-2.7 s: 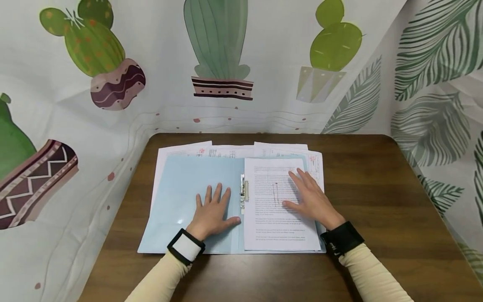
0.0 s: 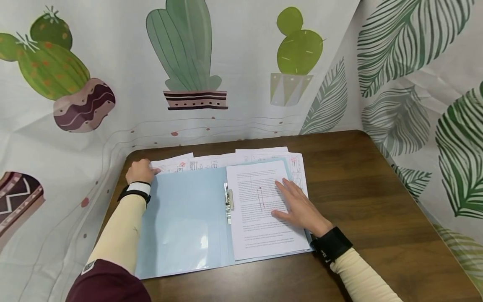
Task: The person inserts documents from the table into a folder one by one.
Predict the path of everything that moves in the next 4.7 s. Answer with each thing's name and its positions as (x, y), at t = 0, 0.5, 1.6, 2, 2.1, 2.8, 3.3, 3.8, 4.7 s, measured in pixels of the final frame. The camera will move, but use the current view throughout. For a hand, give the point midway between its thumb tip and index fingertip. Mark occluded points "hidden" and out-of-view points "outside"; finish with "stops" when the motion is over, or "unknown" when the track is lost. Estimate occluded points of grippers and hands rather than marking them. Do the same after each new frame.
white sheet with printed text: (171, 164) (171, 163) (157, 160) (147, 160) (147, 157) (161, 124) (202, 128) (243, 176) (253, 197)
left hand: (151, 168) (151, 166) (136, 149) (122, 132) (119, 129) (120, 98) (159, 102) (205, 131) (218, 149)

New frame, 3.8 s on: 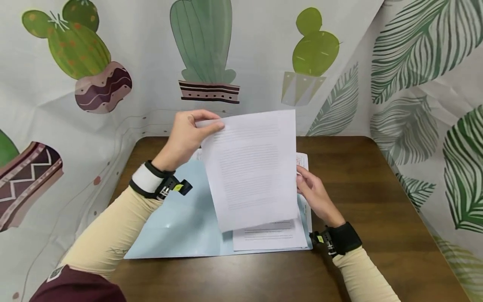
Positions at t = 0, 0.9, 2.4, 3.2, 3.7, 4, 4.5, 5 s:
white sheet with printed text: (252, 169) (259, 191) (278, 191) (269, 196) (265, 200) stops
left hand: (220, 123) (228, 142) unknown
right hand: (290, 171) (283, 186) (299, 190) (290, 194) (286, 196) (286, 197) (286, 197) (289, 194)

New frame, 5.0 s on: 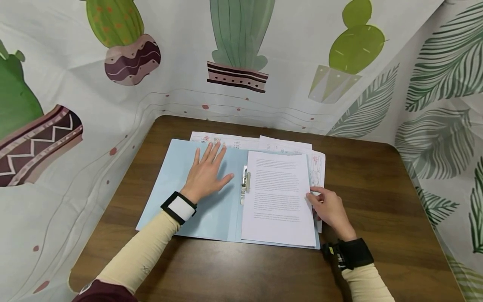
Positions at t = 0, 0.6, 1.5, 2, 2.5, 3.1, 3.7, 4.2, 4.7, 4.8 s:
left hand: (226, 161) (226, 166) (233, 190) unknown
right hand: (305, 192) (308, 190) (294, 183) (292, 184) (292, 185) (292, 185) (292, 185) (298, 177) (317, 161) (319, 161)

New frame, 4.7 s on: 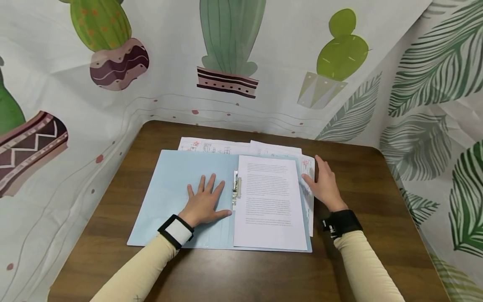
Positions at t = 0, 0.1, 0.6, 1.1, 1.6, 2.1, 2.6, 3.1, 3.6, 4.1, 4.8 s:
technical drawing sheet with red stamp: (309, 185) (309, 185) (307, 182) (305, 181) (307, 182) (308, 182) (309, 183) (311, 182) (315, 177) (326, 171) (354, 156)
right hand: (307, 165) (309, 164) (311, 166) (308, 167) (307, 168) (308, 171) (306, 174) (308, 173) (324, 164) (347, 155) (386, 144)

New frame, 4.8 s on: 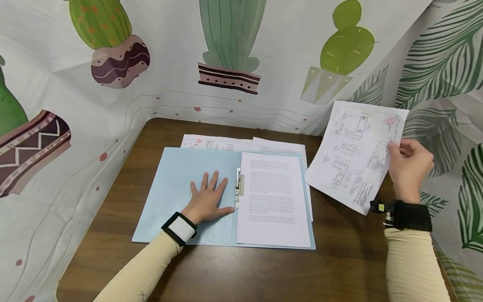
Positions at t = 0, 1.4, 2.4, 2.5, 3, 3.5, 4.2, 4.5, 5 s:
technical drawing sheet with red stamp: (356, 154) (354, 157) (315, 177) (313, 178) (303, 184) (292, 191) (281, 194) (279, 194) (276, 195)
right hand: (392, 140) (389, 148) (342, 161) (340, 161) (328, 166) (314, 171) (301, 174) (298, 175) (295, 175)

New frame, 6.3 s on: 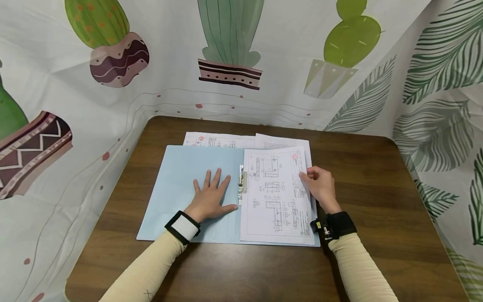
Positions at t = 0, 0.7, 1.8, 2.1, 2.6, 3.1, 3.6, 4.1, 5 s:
right hand: (299, 174) (298, 175) (296, 175) (296, 177) (296, 177) (300, 176) (308, 174) (315, 178) (317, 183)

